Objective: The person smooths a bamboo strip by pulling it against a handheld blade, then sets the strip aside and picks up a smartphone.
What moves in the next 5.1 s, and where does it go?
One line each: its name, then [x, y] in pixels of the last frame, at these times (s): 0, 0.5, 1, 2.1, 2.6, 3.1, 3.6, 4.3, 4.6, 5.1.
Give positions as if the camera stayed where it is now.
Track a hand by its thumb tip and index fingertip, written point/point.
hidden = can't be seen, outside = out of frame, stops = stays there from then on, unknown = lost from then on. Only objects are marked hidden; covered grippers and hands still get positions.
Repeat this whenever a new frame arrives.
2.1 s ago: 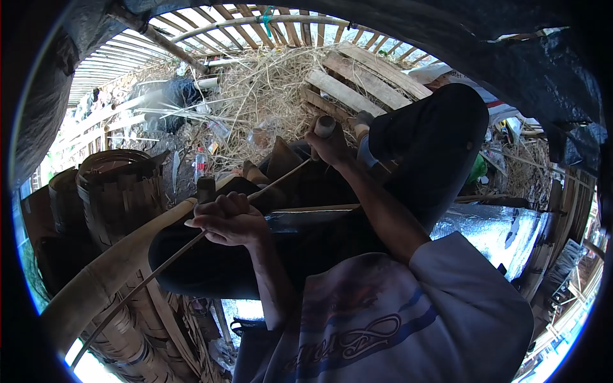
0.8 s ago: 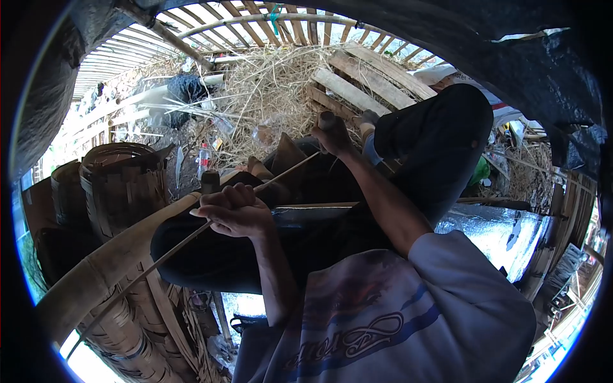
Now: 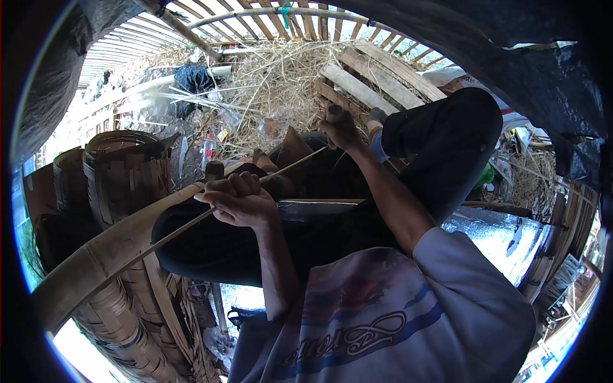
thin bamboo strip: [212, 211] [212, 211] [213, 212] [211, 212] [211, 211] [212, 213] [198, 228] [209, 217] stops
knife with wooden handle: [333, 127] [331, 129] [326, 133] [333, 136] [333, 132] [334, 133] [343, 132] [349, 127] [347, 128] [341, 135]
left hand: [199, 194]/[228, 192] [198, 194]/[229, 193] [200, 199]/[229, 197] [199, 202]/[228, 200] [198, 196]/[228, 199] [198, 195]/[229, 194] [181, 214]/[214, 212] [195, 203]/[226, 203] stops
right hand: [321, 120]/[326, 124] [318, 123]/[324, 126] [314, 141]/[321, 139] [320, 141]/[325, 140] [321, 133]/[328, 130] [322, 136]/[329, 133] [329, 131]/[333, 131] [341, 116]/[343, 119] [338, 119]/[341, 121] [328, 133]/[331, 133]

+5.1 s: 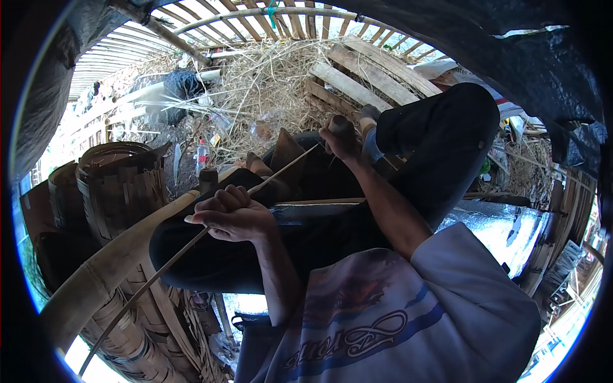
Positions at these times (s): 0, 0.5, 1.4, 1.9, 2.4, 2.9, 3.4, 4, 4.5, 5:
thin bamboo strip: [206, 231] [206, 230] [206, 233] [200, 231] [200, 229] [197, 230] [207, 226] [193, 228] stops
knife with wooden handle: [333, 135] [330, 136] [334, 151] [322, 162] [315, 170] [321, 155] [341, 161] [329, 164] [324, 172] [335, 155]
left hand: [190, 218]/[220, 214] [189, 216]/[222, 212] [188, 221]/[218, 216] [186, 219]/[217, 214] [184, 218]/[217, 216] [181, 220]/[214, 217] [190, 214]/[223, 211] [176, 217]/[208, 214] stops
right hand: [320, 134]/[324, 133] [319, 130]/[323, 129] [317, 152]/[323, 153] [307, 169]/[314, 166] [299, 180]/[308, 174] [309, 157]/[318, 154] [339, 148]/[345, 157] [317, 153]/[325, 161] [333, 163]/[340, 169] [319, 151]/[325, 152]

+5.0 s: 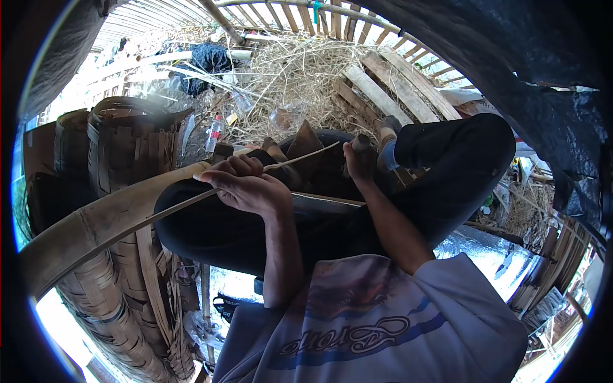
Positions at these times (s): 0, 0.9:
thin bamboo strip: [215, 191] [324, 34]
knife with wooden handle: [356, 155] [334, 123]
left hand: [201, 178]/[235, 184] [242, 289]/[231, 291]
right hand: [342, 149]/[348, 151] [310, 105]/[318, 104]

